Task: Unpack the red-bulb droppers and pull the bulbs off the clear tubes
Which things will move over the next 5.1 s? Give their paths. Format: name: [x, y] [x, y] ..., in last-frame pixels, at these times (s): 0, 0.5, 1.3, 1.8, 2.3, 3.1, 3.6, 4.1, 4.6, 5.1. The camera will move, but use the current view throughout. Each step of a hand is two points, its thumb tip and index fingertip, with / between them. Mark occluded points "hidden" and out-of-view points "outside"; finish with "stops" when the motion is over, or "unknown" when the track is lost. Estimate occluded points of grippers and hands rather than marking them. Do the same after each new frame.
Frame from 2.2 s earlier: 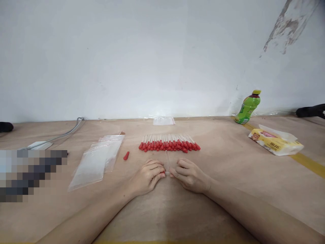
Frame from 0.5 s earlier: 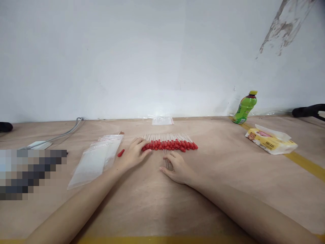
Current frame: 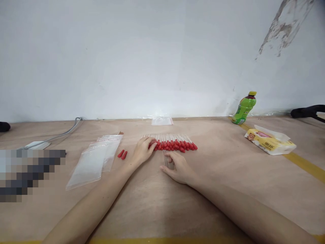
red rubber bulb: [152, 144] [155, 157] [163, 166] [163, 167] [162, 168] [127, 139] [119, 145] [119, 148] [119, 152] [119, 152]
clear dropper tube: hidden [166, 158] [170, 166] [168, 166] [167, 167] [170, 152] [165, 158] stops
left hand: [156, 143]/[156, 142] [150, 159]/[151, 152] [165, 168]/[168, 163] [165, 169]/[168, 164] [164, 169]/[166, 167] [131, 141]/[132, 140] [124, 146]/[122, 146] [128, 143]/[125, 144] [160, 141]/[155, 142] [158, 139]/[154, 144]
right hand: [163, 167]/[164, 157] [175, 160]/[176, 144] [170, 169]/[167, 165] [170, 168]/[168, 170] [172, 168]/[169, 169] [179, 158]/[174, 155] [168, 169]/[168, 163] [165, 173]/[166, 162] [166, 178]/[164, 161] [166, 179]/[164, 159]

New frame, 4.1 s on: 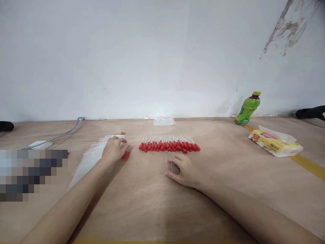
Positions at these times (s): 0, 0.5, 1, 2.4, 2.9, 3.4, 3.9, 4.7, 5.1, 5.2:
red rubber bulb: hidden [155, 143] [156, 142] [165, 167] [165, 168] [151, 160] [115, 143] [118, 147] [120, 150] [120, 150]
clear dropper tube: hidden hidden [157, 137] [171, 165] [171, 169] [177, 159] [174, 154] [171, 164] stops
left hand: [130, 144]/[127, 144] [162, 142]/[158, 143] [160, 139]/[156, 144] [167, 169]/[170, 165] [166, 170]/[168, 170] [151, 159]/[154, 158] [117, 144]/[115, 143] [143, 147]/[142, 147] [170, 147]/[168, 144] [169, 147]/[169, 144]
right hand: [167, 174]/[168, 163] [169, 179]/[167, 162] [169, 180]/[167, 159] [172, 168]/[169, 169] [176, 170]/[171, 170] [182, 162]/[177, 160] [181, 159]/[177, 160] [170, 172]/[171, 164] [169, 178]/[168, 160] [169, 178]/[167, 160]

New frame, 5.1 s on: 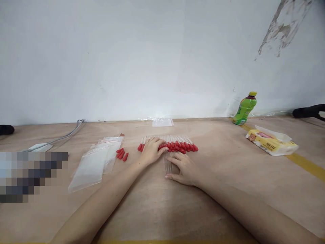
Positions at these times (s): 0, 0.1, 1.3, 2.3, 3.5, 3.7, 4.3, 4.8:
red rubber bulb: [161, 146] [161, 146] [159, 163] [165, 166] [164, 169] [162, 170] [124, 139] [121, 147]
clear dropper tube: hidden hidden [170, 161] [170, 165] [170, 169] [169, 170] [174, 155] [171, 161]
left hand: [168, 148]/[167, 144] [168, 147]/[167, 145] [154, 164]/[159, 162] [165, 168]/[169, 163] [164, 171]/[167, 170] [163, 171]/[166, 170] [126, 141]/[125, 137] [124, 150]/[120, 147]
right hand: [167, 178]/[166, 161] [167, 178]/[165, 161] [174, 163]/[171, 158] [171, 168]/[167, 167] [179, 169]/[170, 169] [181, 170]/[171, 169] [180, 159]/[178, 160] [171, 171]/[172, 164]

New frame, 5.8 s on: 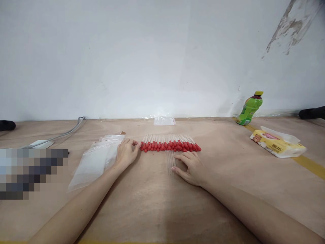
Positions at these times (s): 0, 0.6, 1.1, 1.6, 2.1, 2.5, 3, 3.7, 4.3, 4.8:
red rubber bulb: [139, 145] [167, 166] [168, 168] [168, 169] [166, 171] [165, 173] [121, 138] [119, 142] hidden hidden
clear dropper tube: hidden [176, 164] [174, 168] [173, 169] [172, 170] [172, 173] [180, 153] [178, 157] [175, 163] [175, 163]
red rubber bulb: hidden [134, 144] [134, 144] [134, 144] [134, 144] [134, 144] [134, 144] [134, 144] [135, 143] [130, 137]
clear dropper tube: hidden [141, 138] [141, 138] [141, 138] [141, 138] [141, 138] [141, 138] [141, 138] [142, 138] [137, 133]
left hand: [139, 143]/[137, 145] [163, 166]/[163, 167] [171, 170]/[173, 165] [170, 171]/[173, 167] [168, 172]/[170, 170] [168, 176]/[169, 173] [125, 138]/[124, 142] [125, 141]/[121, 143] [137, 143]/[133, 144] [128, 136]/[126, 137]
right hand: [174, 169]/[175, 159] [178, 167]/[174, 162] [175, 170]/[172, 167] [175, 171]/[171, 169] [177, 172]/[171, 170] [177, 175]/[171, 172] [186, 157]/[181, 152] [182, 161]/[180, 161] [176, 171]/[177, 163] [179, 178]/[176, 160]

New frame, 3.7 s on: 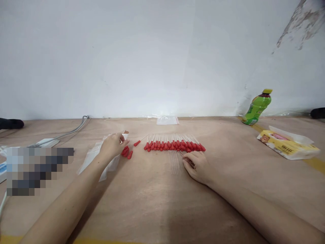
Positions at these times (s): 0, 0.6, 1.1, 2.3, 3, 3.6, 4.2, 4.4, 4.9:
red rubber bulb: [137, 144] [138, 142] [133, 136] [167, 165] [169, 169] [168, 171] [144, 144] [124, 137] [122, 147]
clear dropper tube: [144, 138] [145, 137] [140, 132] [173, 165] [174, 169] [175, 171] [183, 154] stops
left hand: [128, 140]/[124, 142] [140, 142]/[136, 144] [131, 135]/[129, 136] [168, 169]/[171, 163] [170, 171]/[171, 170] [169, 173]/[169, 172] [142, 145]/[144, 143] [127, 136]/[127, 135] [125, 143]/[120, 148]
right hand: [186, 161]/[184, 161] [179, 171]/[180, 163] [183, 178]/[180, 160] [178, 168]/[173, 165] [177, 171]/[175, 172] [181, 172]/[176, 171] [190, 159]/[186, 157] [191, 158]/[187, 155] [191, 159]/[188, 158]

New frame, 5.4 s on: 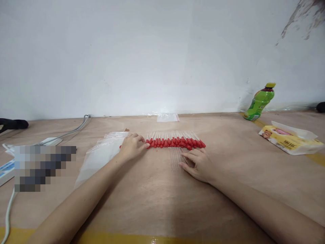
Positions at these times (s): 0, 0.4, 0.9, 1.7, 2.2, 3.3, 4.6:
red rubber bulb: [147, 142] [146, 142] [164, 157] [169, 164] [170, 166] [116, 134] hidden
clear dropper tube: hidden [150, 135] [175, 155] [175, 162] [175, 165] [186, 153] [184, 159]
left hand: [148, 143]/[144, 143] [146, 140]/[143, 142] [160, 157]/[162, 156] [171, 167]/[175, 162] [171, 167]/[173, 165] [124, 134]/[119, 134] [152, 140]/[147, 142]
right hand: [182, 163]/[181, 157] [180, 167]/[180, 156] [182, 161]/[180, 145] [177, 167]/[174, 161] [178, 167]/[174, 166] [191, 156]/[189, 156] [181, 163]/[183, 156]

